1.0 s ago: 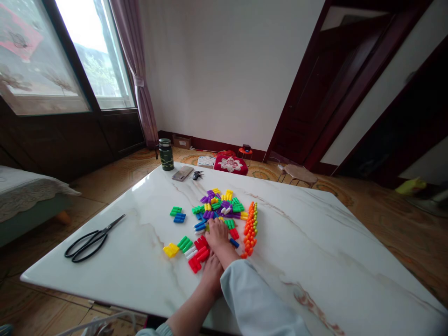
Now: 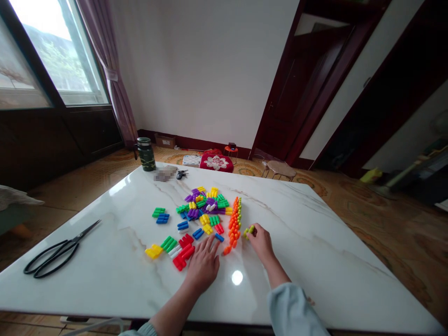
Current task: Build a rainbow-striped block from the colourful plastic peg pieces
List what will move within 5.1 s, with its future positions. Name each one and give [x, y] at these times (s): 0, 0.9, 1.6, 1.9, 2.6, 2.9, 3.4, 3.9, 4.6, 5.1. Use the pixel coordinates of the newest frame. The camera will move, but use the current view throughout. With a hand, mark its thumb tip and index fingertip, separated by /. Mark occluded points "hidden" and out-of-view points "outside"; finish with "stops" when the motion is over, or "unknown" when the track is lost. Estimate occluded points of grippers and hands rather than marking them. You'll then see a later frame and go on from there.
lime green peg piece: [249, 231] [252, 233] [249, 234] [250, 238] [241, 237] stops
left hand: [215, 256]/[220, 242] [215, 256]/[220, 242] [215, 257]/[220, 243] [215, 256]/[220, 242] [215, 256]/[218, 244] [215, 256]/[218, 245] [215, 256]/[219, 244] [215, 255]/[219, 244] [212, 259]/[219, 251] [210, 229]/[216, 223]
right hand: [249, 233]/[248, 230] [251, 235]/[249, 234] [247, 234]/[246, 233] [246, 236]/[246, 233] [243, 246]/[242, 246] [228, 262]/[221, 256] [229, 260]/[223, 251] [222, 266]/[219, 267] [219, 268]/[218, 271] [219, 267]/[218, 271]

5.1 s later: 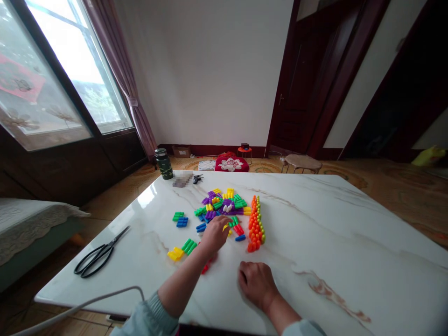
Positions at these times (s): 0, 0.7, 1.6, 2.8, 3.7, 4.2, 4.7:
yellow peg piece: [226, 227] [224, 230] [235, 265] [234, 254] [283, 243] [273, 221] [263, 200]
left hand: [228, 230]/[234, 224] [225, 233]/[227, 224] [239, 271]/[242, 260] [233, 269]/[233, 243] [238, 261]/[237, 242] [236, 242]/[235, 227] [236, 243]/[235, 227]
right hand: [242, 271]/[242, 275] [242, 270]/[242, 275] [242, 261]/[241, 256] [239, 266]/[237, 250] [286, 251]/[284, 241] [273, 220]/[272, 214] [265, 198]/[266, 197]

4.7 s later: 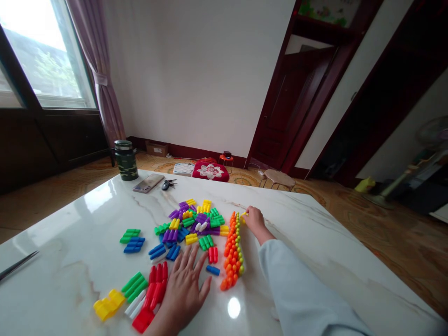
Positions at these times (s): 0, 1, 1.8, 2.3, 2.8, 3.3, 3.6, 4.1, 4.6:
yellow peg piece: [206, 205] [206, 205] [202, 202] [199, 197] [252, 213] [253, 239] [246, 231] [244, 226] [243, 225]
right hand: [246, 215]/[246, 213] [245, 213]/[243, 210] [202, 204]/[204, 200] [198, 201]/[200, 195] [254, 219]/[247, 211] [259, 244]/[256, 229] [249, 236]/[249, 231] [245, 232]/[245, 225] [245, 232]/[244, 226]

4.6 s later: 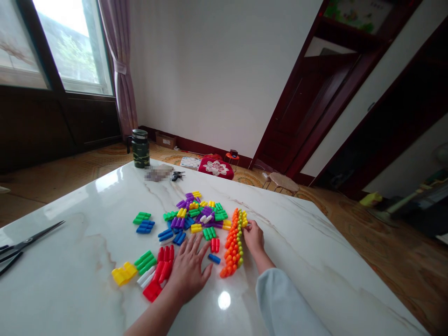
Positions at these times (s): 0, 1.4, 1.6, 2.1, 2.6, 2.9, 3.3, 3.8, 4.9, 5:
yellow peg piece: [197, 194] [196, 192] [195, 193] [199, 190] [219, 302] [233, 307] [225, 302] [224, 302] [255, 259] [256, 254]
purple peg piece: [190, 196] [190, 196] [190, 195] [192, 188] [214, 277] [222, 284] [213, 289] [181, 239] [188, 236] [188, 236]
left hand: [209, 263]/[211, 242] [212, 267]/[212, 240] [211, 267]/[212, 238] [211, 266]/[211, 240] [210, 267]/[210, 244] [205, 260]/[209, 254] [218, 279]/[218, 276] [195, 252]/[184, 236] [207, 265]/[204, 245] [207, 265]/[204, 245]
right hand: [246, 229]/[246, 223] [200, 195]/[200, 189] [195, 199]/[193, 192] [195, 196]/[196, 187] [222, 283]/[212, 291] [226, 303]/[225, 301] [218, 302]/[219, 299] [223, 305]/[222, 305] [262, 262]/[259, 256] [262, 256]/[257, 249]

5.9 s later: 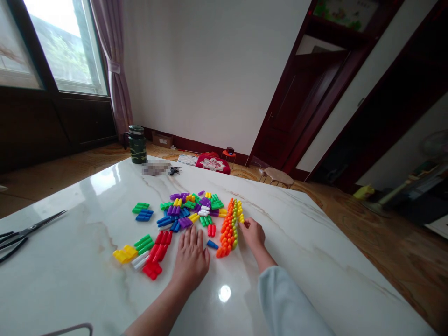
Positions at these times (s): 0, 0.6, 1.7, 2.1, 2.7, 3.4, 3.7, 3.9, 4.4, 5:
small yellow peg piece: hidden hidden [258, 239] [253, 228] [242, 224] [240, 222] stops
left hand: [204, 248]/[201, 231] [205, 249]/[201, 231] [204, 248]/[201, 230] [205, 248]/[201, 230] [204, 249]/[201, 231] [205, 248]/[201, 231] [204, 249]/[201, 231] [205, 249]/[201, 230] [206, 249]/[201, 230] [184, 206]/[187, 199]
right hand: [241, 224]/[242, 225] [239, 220]/[240, 222] [249, 236]/[255, 230] [251, 230]/[249, 224] [240, 228]/[242, 219] [239, 227]/[238, 223] [239, 226]/[239, 222] [240, 226]/[243, 219] [212, 280]/[214, 291] [207, 288]/[202, 294]

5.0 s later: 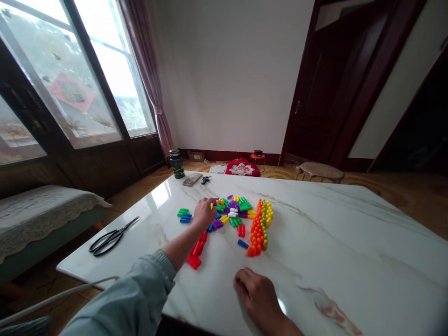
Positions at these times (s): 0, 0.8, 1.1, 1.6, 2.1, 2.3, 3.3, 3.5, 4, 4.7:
yellow peg piece: hidden hidden [223, 202] [223, 198] [242, 274] [248, 284] [274, 222] stops
left hand: [213, 210]/[216, 203] [223, 221]/[225, 218] [224, 205]/[227, 199] [220, 200]/[224, 198] [241, 268]/[245, 272] [238, 255]/[243, 257] [232, 247]/[233, 230] [232, 247]/[233, 230] [232, 246]/[233, 230] [224, 208]/[230, 202]
right hand: [240, 283]/[236, 288] [240, 283]/[237, 287] [240, 283]/[237, 286] [241, 281]/[238, 283] [242, 282]/[239, 269] [250, 284]/[246, 272] [273, 228]/[275, 220] [273, 227]/[273, 219] [264, 249]/[263, 247] [244, 281]/[240, 283]

